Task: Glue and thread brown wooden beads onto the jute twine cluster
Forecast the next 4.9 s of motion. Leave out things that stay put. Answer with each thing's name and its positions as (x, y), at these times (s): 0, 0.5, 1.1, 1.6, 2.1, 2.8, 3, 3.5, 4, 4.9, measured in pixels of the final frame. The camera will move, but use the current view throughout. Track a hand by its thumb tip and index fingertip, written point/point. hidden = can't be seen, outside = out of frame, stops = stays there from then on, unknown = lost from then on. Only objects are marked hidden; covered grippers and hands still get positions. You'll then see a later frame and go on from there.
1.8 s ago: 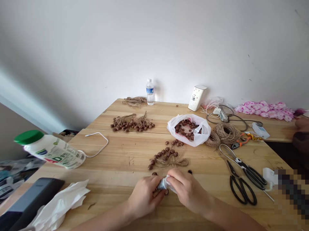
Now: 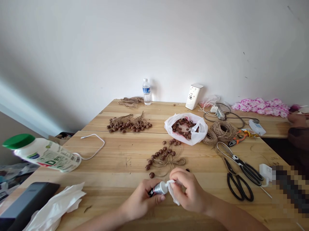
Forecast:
white glue tube: (157, 191) (157, 191) (148, 200) (149, 201) (155, 177) (204, 147) (203, 149) (207, 158) stops
small crumpled white tissue: (173, 191) (174, 192) (185, 173) (239, 142) (260, 157) stops
left hand: (167, 196)/(165, 197) (165, 196)/(164, 195) (153, 200)/(156, 199) (156, 191)/(156, 201) (154, 173)/(157, 169) (159, 191)/(164, 180) (159, 198)/(163, 185) (162, 193)/(164, 190) (168, 192)/(166, 185) (165, 192)/(164, 182)
right hand: (173, 184)/(172, 187) (172, 184)/(173, 188) (184, 166)/(183, 171) (244, 139)/(240, 136) (230, 137)/(226, 143) (207, 154)/(206, 143) (206, 155)/(206, 150) (177, 187)/(175, 184) (168, 190)/(167, 184) (169, 187)/(167, 187)

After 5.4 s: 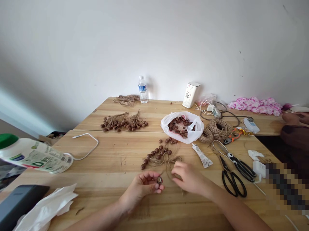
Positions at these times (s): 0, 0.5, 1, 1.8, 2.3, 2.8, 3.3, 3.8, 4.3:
left hand: (160, 187)/(159, 177) (161, 187)/(161, 180) (162, 186)/(161, 179) (162, 185)/(162, 179) (162, 187)/(162, 180) (163, 188)/(163, 181) (164, 190)/(163, 182) (163, 191)/(165, 184) (164, 191)/(167, 184)
right hand: (174, 178)/(174, 177) (168, 177)/(169, 180) (164, 171)/(166, 174) (162, 173)/(165, 173) (163, 179)/(163, 174) (163, 182)/(164, 182) (166, 182)/(165, 183) (167, 184)/(165, 184) (165, 185)/(163, 180)

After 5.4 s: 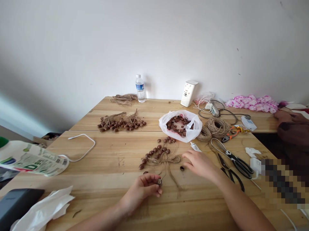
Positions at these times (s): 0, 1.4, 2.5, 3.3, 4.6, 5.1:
brown hollow bead half: (182, 168) (166, 183) (161, 184) (161, 184) (160, 179) (160, 180)
right hand: (186, 162)/(183, 159) (168, 187)/(162, 181) (164, 190)/(158, 183) (163, 186)/(159, 185) (160, 182)/(160, 180) (162, 181)/(159, 180)

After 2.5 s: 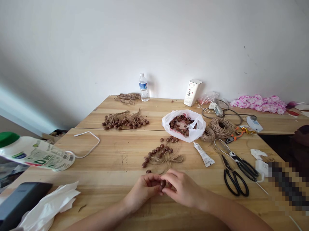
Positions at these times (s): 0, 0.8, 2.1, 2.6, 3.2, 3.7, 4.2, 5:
left hand: (165, 188)/(165, 182) (165, 189)/(169, 181) (162, 182)/(164, 175) (161, 182)/(162, 175) (159, 178)/(163, 176) (159, 177)/(162, 178) (161, 182)/(163, 177) (159, 183)/(164, 176)
right hand: (166, 189)/(161, 182) (166, 185)/(162, 185) (163, 181)/(163, 179) (164, 181)/(162, 179) (167, 178)/(162, 179) (168, 174)/(164, 175) (174, 162)/(171, 160) (184, 149)/(181, 149)

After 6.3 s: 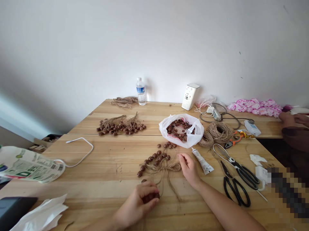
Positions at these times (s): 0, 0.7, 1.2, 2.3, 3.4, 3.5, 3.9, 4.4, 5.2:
left hand: (159, 198)/(161, 199) (158, 203)/(162, 202) stops

